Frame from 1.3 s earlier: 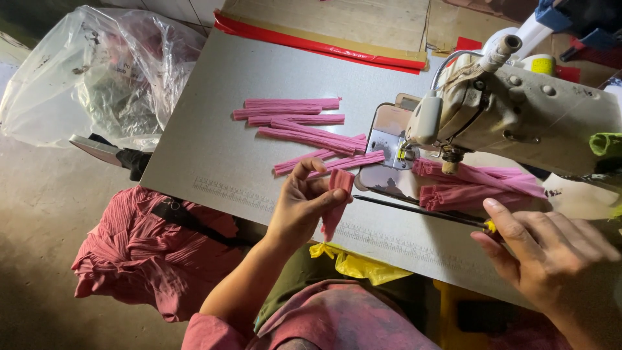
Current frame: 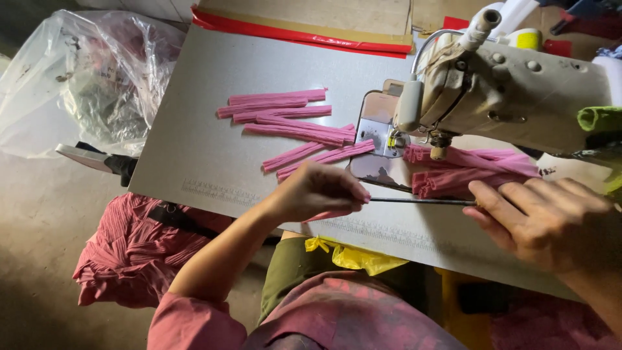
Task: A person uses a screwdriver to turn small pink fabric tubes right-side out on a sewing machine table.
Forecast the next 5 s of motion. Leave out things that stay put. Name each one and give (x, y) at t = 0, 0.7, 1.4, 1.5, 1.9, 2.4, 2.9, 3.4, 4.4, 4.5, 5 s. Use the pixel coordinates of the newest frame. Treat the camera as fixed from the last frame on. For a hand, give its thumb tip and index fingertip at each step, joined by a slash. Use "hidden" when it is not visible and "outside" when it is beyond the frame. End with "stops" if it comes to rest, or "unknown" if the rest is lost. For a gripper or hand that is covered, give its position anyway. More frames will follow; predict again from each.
screwdriver with yellow and black handle: (442, 201) (449, 221) (454, 224) (453, 217) (449, 221) (455, 215) (444, 223) (439, 225) (369, 218) (369, 215) (364, 209)
pink fabric tube: (335, 212) (341, 215) (350, 221) (354, 213) (337, 215) (350, 201) (339, 214) (356, 209) (330, 156) (335, 155) (336, 138)
left hand: (359, 209)/(365, 199) (356, 216)/(363, 209) (380, 222)/(385, 215) (381, 221)/(388, 212) (370, 204)/(373, 209) (369, 218)/(384, 192) (369, 211)/(386, 201) (377, 214)/(382, 209) (326, 151)/(340, 151) (331, 155)/(348, 158) (324, 146)/(347, 154)
right hand: (467, 203)/(476, 188) (482, 228)/(489, 210) (472, 226)/(481, 209) (473, 216)/(483, 205) (476, 225)/(480, 208) (478, 224)/(489, 208) (463, 232)/(469, 217) (458, 235)/(464, 220) (387, 249)/(379, 224) (385, 245)/(375, 221) (378, 235)/(369, 211)

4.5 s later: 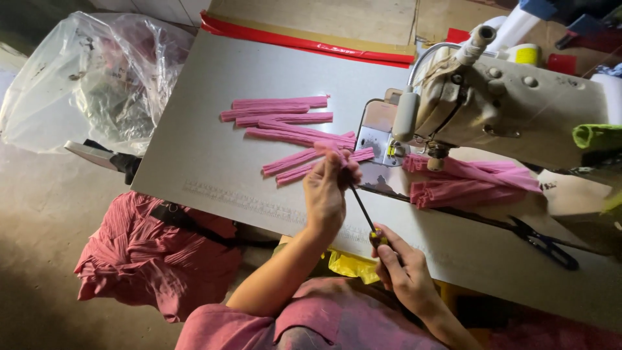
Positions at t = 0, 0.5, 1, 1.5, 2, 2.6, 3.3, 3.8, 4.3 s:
screwdriver with yellow and black handle: (367, 218) (363, 212) (358, 218) (365, 226) (313, 198) (271, 201) (435, 262) (406, 231) (416, 222)
pink fabric tube: (336, 157) (337, 142) (343, 174) (347, 186) (321, 237) (282, 240) (303, 136) stops
pink fabric tube: hidden hidden hidden hidden hidden hidden hidden (341, 192) (335, 204)
left hand: (331, 157)/(348, 160) (324, 148)/(347, 157) (347, 196)/(361, 212) (335, 167)/(359, 175) (317, 230)/(341, 227) (287, 252)/(282, 258) (463, 189)/(460, 186) (371, 191)/(372, 174) (345, 186)/(351, 185)
right hand: (382, 249)/(374, 224) (375, 238)/(367, 214) (366, 234)/(351, 222) (376, 242)/(362, 225) (318, 237)/(324, 230) (304, 231)/(313, 222) (443, 265)/(453, 267) (413, 261)/(433, 246) (443, 249)/(453, 221)

